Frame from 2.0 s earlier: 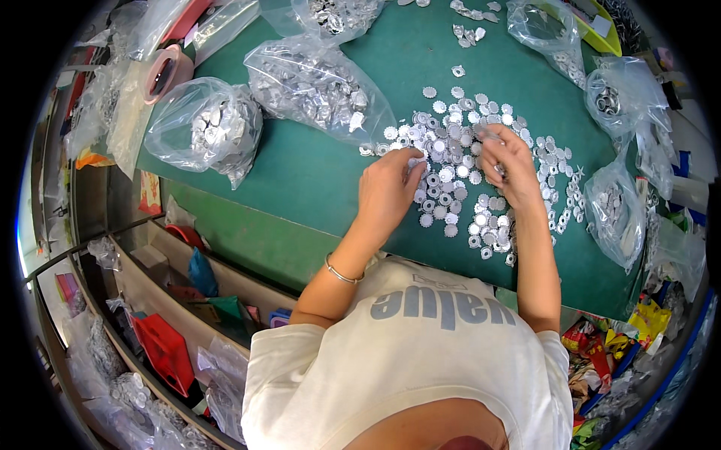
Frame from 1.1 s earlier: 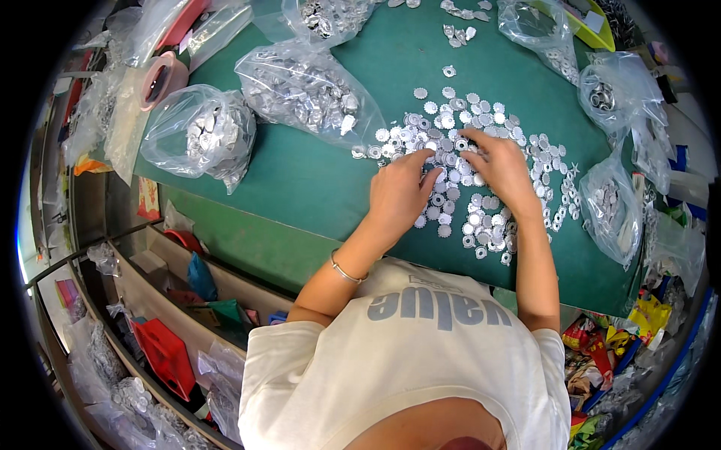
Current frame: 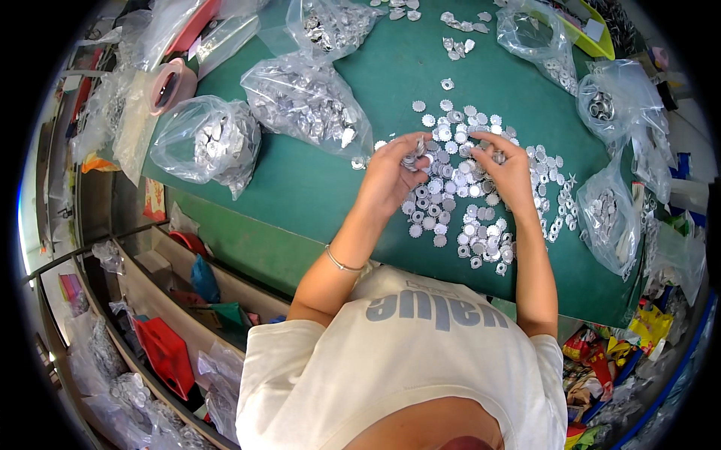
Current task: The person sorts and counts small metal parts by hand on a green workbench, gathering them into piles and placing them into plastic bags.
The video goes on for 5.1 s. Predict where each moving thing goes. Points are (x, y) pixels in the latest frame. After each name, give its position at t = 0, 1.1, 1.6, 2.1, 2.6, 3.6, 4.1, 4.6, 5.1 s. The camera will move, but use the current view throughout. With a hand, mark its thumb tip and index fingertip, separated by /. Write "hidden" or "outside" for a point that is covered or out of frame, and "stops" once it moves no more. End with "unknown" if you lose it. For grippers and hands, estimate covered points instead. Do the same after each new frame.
handful of holed metal discs: (411, 161) (412, 169) (427, 218) (423, 242) (382, 202) (404, 241) (399, 250) (419, 245) (465, 228)
left hand: (419, 142)/(427, 144) (429, 151)/(437, 146) (431, 185)/(453, 192) (427, 206)/(442, 219) (400, 192)/(407, 189) (405, 208)/(425, 217) (408, 221)/(424, 221) (424, 211)/(446, 217) (465, 194)/(490, 189)
right hand: (471, 154)/(474, 147) (460, 120)/(464, 113) (497, 168)/(484, 185) (442, 201)/(444, 186) (439, 191)/(440, 184) (420, 192)/(422, 185) (483, 198)/(491, 189) (608, 276)/(608, 275) (588, 268)/(593, 265)

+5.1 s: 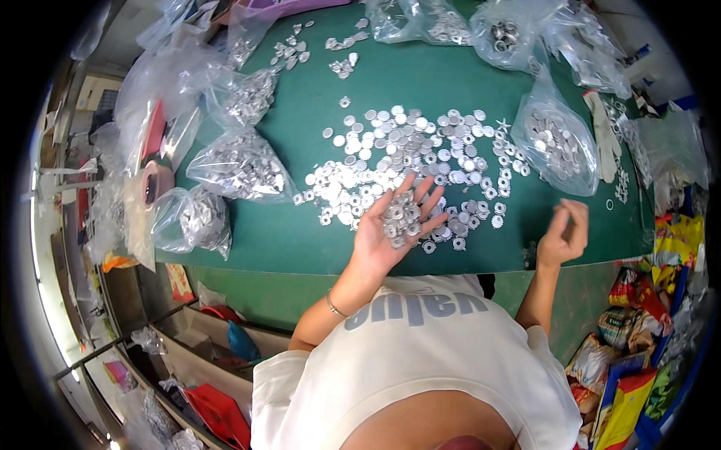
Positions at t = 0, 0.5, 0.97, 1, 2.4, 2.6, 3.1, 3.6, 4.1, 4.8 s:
handful of holed metal discs: (402, 219) (394, 202) (388, 133) (386, 125) hidden hidden hidden hidden hidden hidden
left hand: (389, 189)/(412, 174) (395, 172)/(407, 172) (385, 111)/(395, 105) (382, 103)/(392, 96) (401, 200)/(407, 183) (408, 181)/(410, 164) (397, 161)/(401, 151) (416, 157)/(406, 143) (396, 148)/(399, 153) (410, 162)/(421, 158)
right hand: (560, 205)/(562, 199) (470, 184)/(469, 176) (467, 180)/(466, 172) (467, 180)/(466, 173) (459, 204)/(459, 184) (461, 206)/(465, 193) (460, 171)/(460, 172) (431, 165)/(445, 157) (438, 168)/(447, 161) (447, 138)/(446, 130)

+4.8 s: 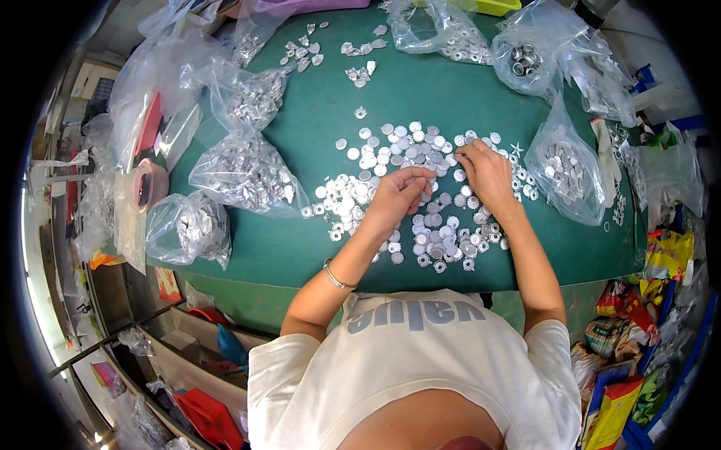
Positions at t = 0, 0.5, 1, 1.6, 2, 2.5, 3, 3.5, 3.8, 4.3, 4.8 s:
left hand: (425, 181)/(436, 177) (444, 184)/(449, 195) outside (402, 207)/(403, 197) (445, 256)/(444, 229) (448, 236)/(453, 223) (454, 246)/(457, 234) (452, 223)/(457, 229) (475, 238)/(472, 223) (475, 238)/(473, 224) (474, 212)/(471, 214)
right hand: (461, 158)/(460, 150) (450, 176)/(444, 180) (450, 179)/(442, 182) (520, 205)/(519, 202) (496, 225)/(501, 215) (486, 242)/(488, 225) (497, 244)/(508, 233) (536, 234)/(530, 231) (500, 228)/(501, 218) (489, 235)/(490, 226) (493, 220)/(492, 208)

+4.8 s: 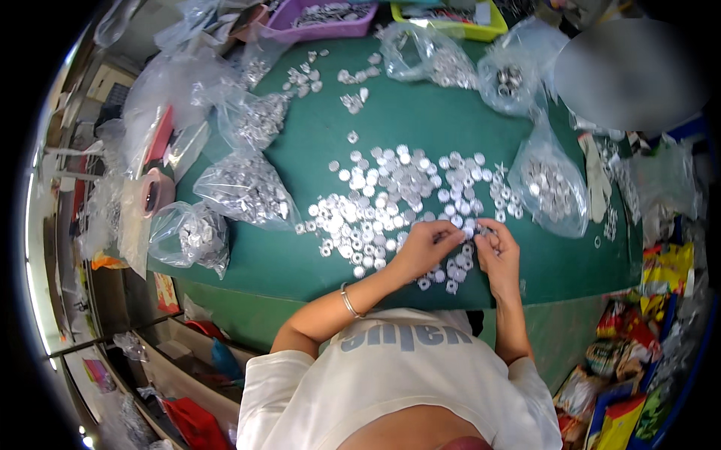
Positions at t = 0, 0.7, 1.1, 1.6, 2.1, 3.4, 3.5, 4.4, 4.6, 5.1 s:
handful of holed metal discs: hidden hidden hidden hidden (458, 215) (477, 235) (478, 228) (465, 239) (483, 251) (470, 244)
small bunch of metal discs: hidden hidden hidden (527, 252) (524, 253) (497, 217) (505, 218) (533, 225) (511, 242) hidden
left hand: (457, 230)/(455, 233) (449, 227)/(449, 214) (464, 243)/(464, 223) (477, 211)/(476, 196) (476, 201)/(475, 204) (482, 243)/(480, 228) (488, 241)/(484, 229) (482, 223)/(493, 223) (485, 214)/(506, 232) (479, 216)/(484, 231)
right hand: (477, 238)/(477, 227) (527, 249)/(527, 246) (499, 237)/(509, 231) (524, 238)/(520, 229) (518, 243)/(522, 246) (491, 216)/(501, 209) (493, 215)/(502, 211) (521, 213)/(525, 210) (493, 231)/(495, 232) (511, 210)/(518, 209)

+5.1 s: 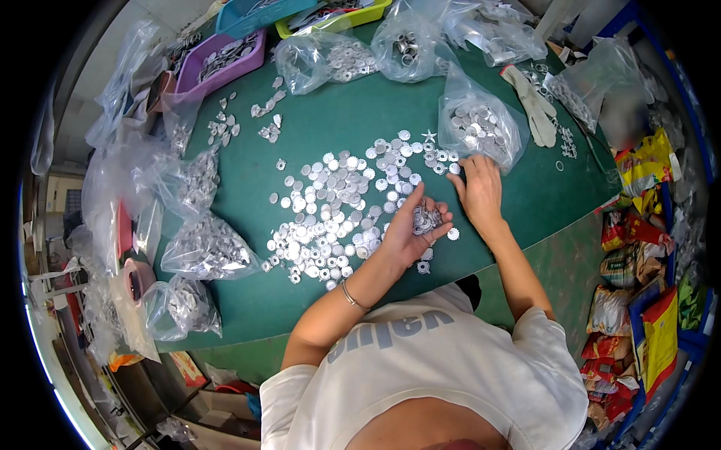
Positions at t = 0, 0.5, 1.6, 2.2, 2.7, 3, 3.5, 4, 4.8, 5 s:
star-shaped metal piece: (429, 136) (429, 136) hidden hidden hidden (444, 159) (536, 187) (576, 167) stops
handful of holed metal discs: (425, 220) (421, 215) (419, 226) (420, 226) (421, 227) (418, 228) (414, 230) (413, 234) (419, 234) (409, 203)
right hand: (454, 171)/(462, 167) (432, 158)/(436, 152) (445, 143)/(440, 136) (435, 150)/(433, 138) (442, 163)/(444, 149) (441, 165)/(442, 149) (539, 192)/(535, 187) (572, 169)/(575, 166) (440, 173)/(440, 163) (463, 170)/(456, 166)

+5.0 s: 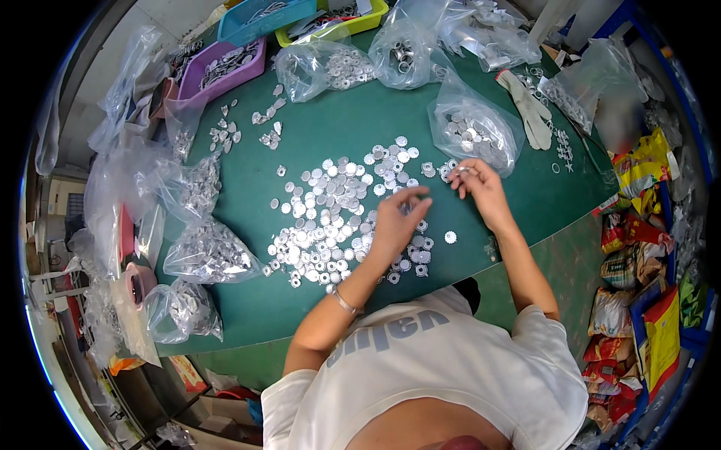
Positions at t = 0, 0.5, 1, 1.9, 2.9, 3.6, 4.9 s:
handful of holed metal discs: (408, 207) (410, 166) (406, 202) (413, 241) (416, 234) (413, 244) (382, 251)
scalloped metal disc: (451, 237) (451, 237) (451, 237) (451, 237) (451, 237) (442, 214) hidden
left hand: (428, 201)/(427, 192) (422, 163)/(422, 166) (409, 174)/(420, 175) (424, 219)/(428, 208) (411, 212)/(424, 205) (414, 219)/(426, 217) (396, 244)/(399, 237)
right hand: (461, 174)/(454, 170) (454, 176)/(458, 172) (449, 174)/(457, 161) (441, 182)/(449, 172) (454, 222)/(456, 210) (446, 210)/(440, 210) (421, 248)/(427, 237)

